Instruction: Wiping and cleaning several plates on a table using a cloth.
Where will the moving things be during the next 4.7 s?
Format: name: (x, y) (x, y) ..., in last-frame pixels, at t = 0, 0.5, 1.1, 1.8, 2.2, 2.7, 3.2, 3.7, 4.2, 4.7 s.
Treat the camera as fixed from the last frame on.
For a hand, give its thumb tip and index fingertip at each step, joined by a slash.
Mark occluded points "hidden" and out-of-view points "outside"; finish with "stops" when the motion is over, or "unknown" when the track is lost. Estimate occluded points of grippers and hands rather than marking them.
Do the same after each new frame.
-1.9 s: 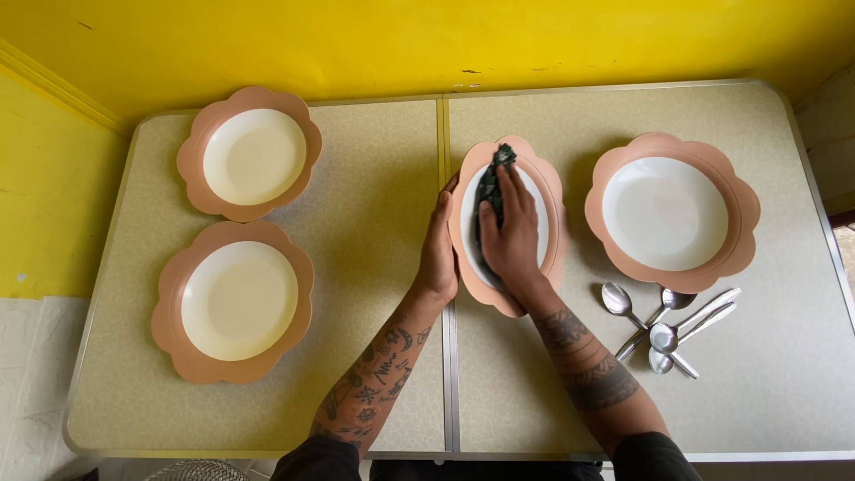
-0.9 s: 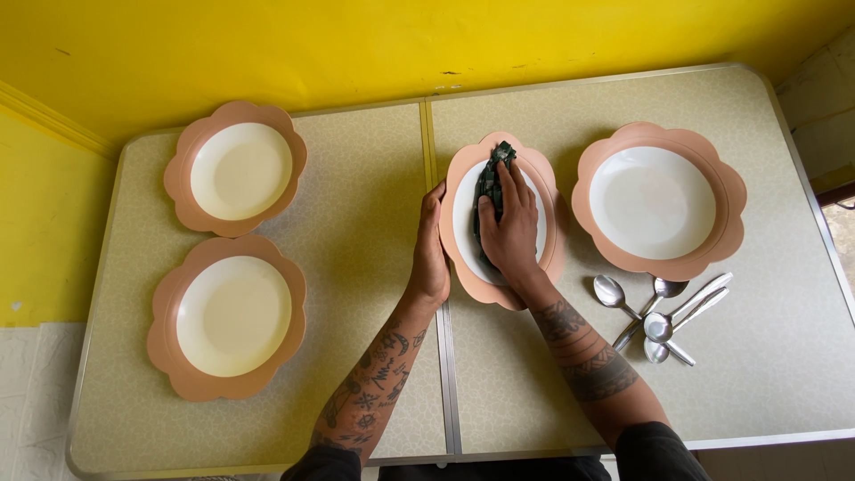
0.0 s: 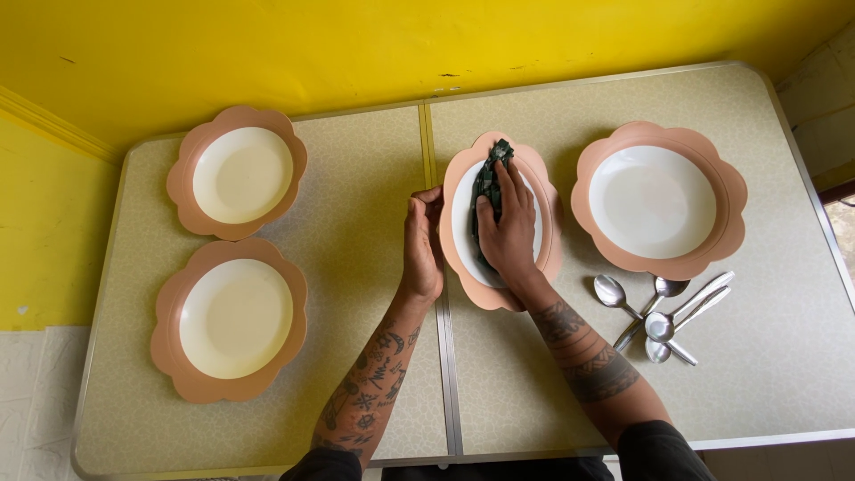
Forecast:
white plate with pink scalloped rim: (500, 220) (481, 237) (489, 227) (488, 230) (480, 239) (508, 221) (455, 237) (487, 224) (471, 238) (486, 219)
dark green checked cloth: (489, 188) (444, 215) (476, 196) (480, 200) (445, 223) (516, 186) (420, 236) (486, 191) (441, 225) (487, 190)
left hand: (411, 204)/(446, 186) (384, 190)/(436, 168) (411, 202)/(443, 170) (419, 204)/(449, 174) (390, 196)/(435, 177) (444, 214)/(463, 176) (361, 189)/(408, 171) (425, 204)/(442, 173) (374, 193)/(423, 174) (403, 207)/(432, 174)
right hand: (481, 201)/(499, 162) (439, 236)/(450, 189) (470, 210)/(490, 171) (477, 208)/(491, 168) (440, 236)/(459, 190) (506, 192)/(528, 159) (430, 264)/(415, 214) (487, 203)/(499, 168) (433, 245)/(442, 202) (482, 198)/(493, 165)

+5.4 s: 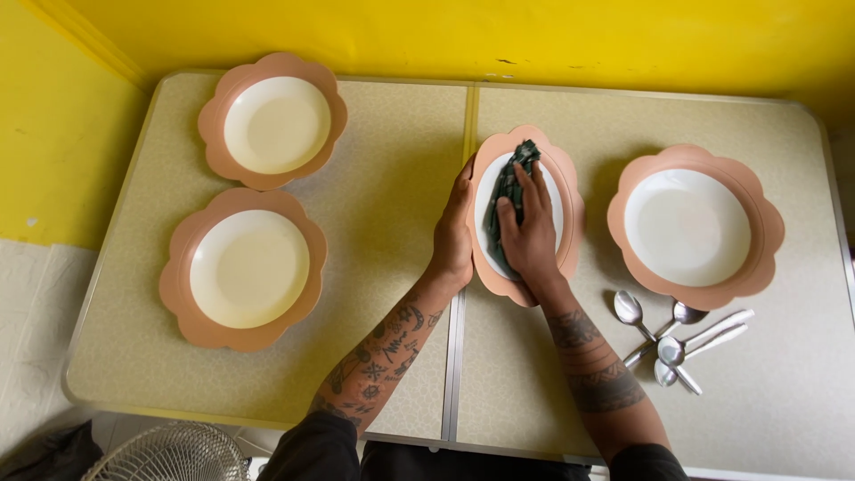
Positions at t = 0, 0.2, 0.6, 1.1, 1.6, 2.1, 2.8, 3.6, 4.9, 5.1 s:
white plate with pink scalloped rim: (525, 215) (532, 216) (507, 221) (540, 212) (509, 230) (539, 218) (539, 222) (518, 227) (548, 220) (532, 224)
dark green checked cloth: (510, 191) (524, 184) (476, 204) (524, 183) (471, 210) (525, 189) (530, 182) (486, 202) (542, 185) (521, 191)
left hand: (462, 180)/(482, 154) (456, 188)/(485, 163) (412, 168)/(462, 152) (459, 187)/(492, 156) (416, 174)/(467, 157) (454, 184)/(482, 168) (473, 195)/(506, 182) (455, 178)/(492, 166) (475, 191)/(504, 185) (458, 183)/(486, 184)
right hand: (503, 201)/(517, 164) (524, 194)/(542, 162) (469, 224)/(481, 181) (520, 195)/(535, 163) (464, 232)/(471, 191) (526, 197)/(541, 165) (519, 196)/(533, 160) (478, 221)/(486, 180) (536, 194)/(551, 162) (517, 204)/(530, 170)

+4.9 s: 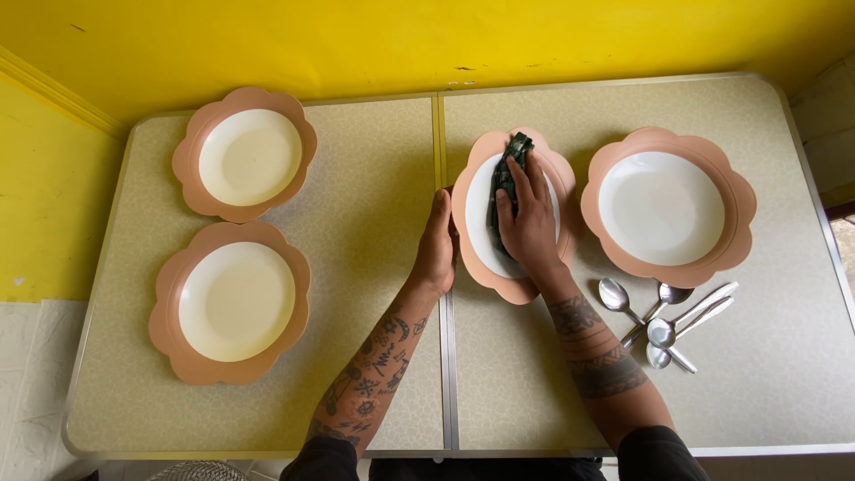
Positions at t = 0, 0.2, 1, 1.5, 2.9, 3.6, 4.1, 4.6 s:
white plate with pink scalloped rim: (514, 215) (500, 221) (508, 215) (482, 235) (464, 214) (474, 216) (443, 210) (443, 174)
dark green checked cloth: (505, 182) (485, 190) (499, 185) (441, 215) (462, 190) (473, 200) (424, 236) (483, 211)
left hand: (439, 195)/(469, 186) (423, 188)/(452, 186) (425, 191)/(463, 179) (405, 176)/(445, 170) (419, 213)/(408, 159) (429, 216)/(421, 159) (385, 207)/(375, 157) (370, 172)/(379, 146)
right hand: (500, 191)/(511, 159) (482, 203)/(492, 168) (495, 194)/(506, 161) (435, 241)/(438, 197) (456, 203)/(466, 169) (466, 219)/(472, 182) (425, 259)/(423, 224) (473, 242)/(461, 213)

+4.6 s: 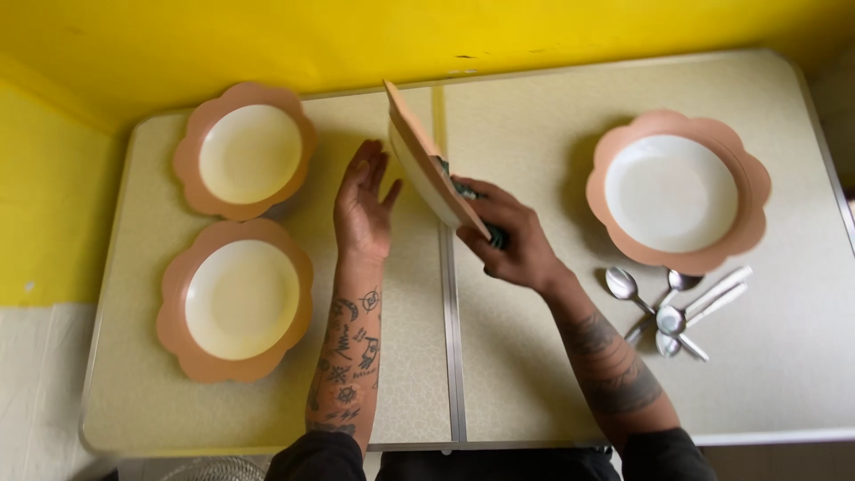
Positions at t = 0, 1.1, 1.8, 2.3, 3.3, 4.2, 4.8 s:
white plate with pink scalloped rim: (430, 167) (436, 186) (451, 203) (462, 214) (480, 210) (474, 204) (474, 203)
dark green checked cloth: (472, 204) (471, 171) (429, 150) (432, 157) (483, 163) (486, 160) (493, 156)
left hand: (358, 167)/(368, 141) (358, 170)/(378, 162) (388, 183)/(394, 176) (392, 186)/(401, 178) (408, 184)/(415, 176) (404, 184)/(409, 174) (403, 185)/(408, 174)
right hand: (462, 235)/(450, 207) (475, 207)/(485, 159) (417, 166)/(425, 131) (422, 168)/(439, 154) (475, 183)/(487, 158) (477, 176)/(496, 139) (480, 166)/(497, 136)

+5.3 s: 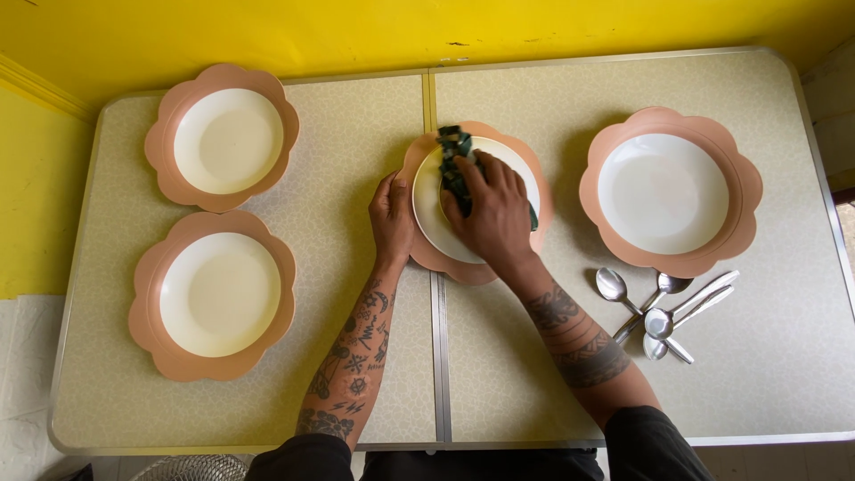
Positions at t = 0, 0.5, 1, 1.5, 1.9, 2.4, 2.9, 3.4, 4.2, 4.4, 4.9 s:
white plate with pink scalloped rim: (474, 202) (473, 199) (472, 198) (472, 197) (471, 197) (471, 194) (471, 196) (473, 195) (472, 194) (470, 194) (458, 195)
dark green checked cloth: (456, 170) (503, 153) (451, 171) (500, 153) (445, 176) (517, 151) (449, 172) (516, 152) (495, 150) (525, 151) (467, 150)
left hand: (401, 180)/(407, 169) (400, 180)/(408, 171) (397, 178)/(403, 169) (398, 181)/(406, 169) (397, 177)/(404, 166) (398, 179)/(405, 169) (397, 179)/(401, 168) (401, 179)/(407, 169) (400, 178)/(405, 168) (398, 180)/(404, 168) (402, 155)/(407, 143)
right hand: (446, 194)/(462, 156) (489, 161)/(509, 132) (442, 199)/(455, 157) (487, 165)/(508, 133) (434, 207)/(449, 162) (502, 157)/(525, 131) (439, 201)/(453, 156) (501, 160)/(525, 132) (481, 168)/(505, 131) (513, 151)/(530, 135) (455, 180)/(475, 138)

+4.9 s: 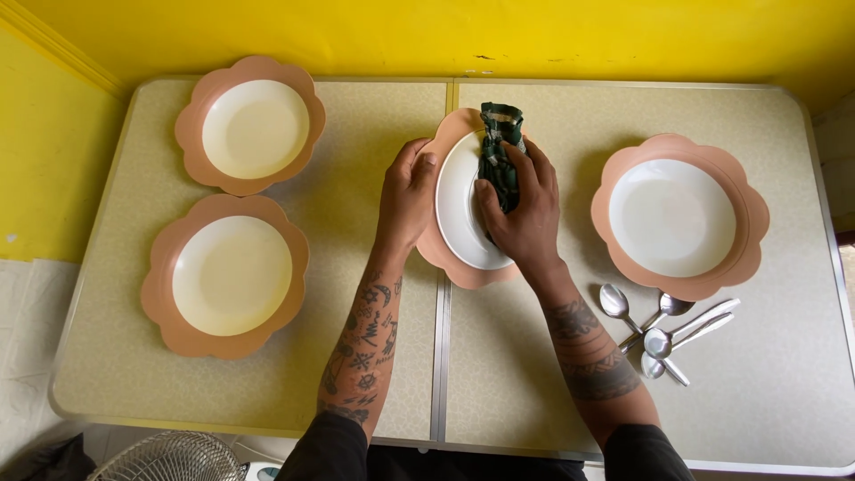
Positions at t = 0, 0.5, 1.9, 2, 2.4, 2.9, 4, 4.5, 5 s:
white plate with pink scalloped rim: (482, 199) (498, 218) (487, 190) (487, 190) (493, 191) (483, 194) (483, 200) (493, 214) (494, 215)
dark green checked cloth: (498, 155) (534, 161) (535, 159) (541, 158) (493, 165) (542, 163) (523, 156) (525, 162) (513, 165)
left hand: (432, 154)/(436, 143) (441, 165)/(443, 153) (417, 158)/(429, 153) (418, 159)/(429, 153) (430, 168)/(437, 162) (418, 160)/(427, 152) (423, 163)/(428, 155) (444, 170)/(448, 165) (437, 166)/(451, 159)
right hand: (483, 184)/(507, 144) (526, 172)/(546, 149) (522, 171)/(543, 148) (528, 168)/(546, 151) (477, 194)/(503, 156) (530, 168)/(544, 152) (508, 174)/(543, 136) (509, 177)/(538, 141) (501, 187)/(528, 146)

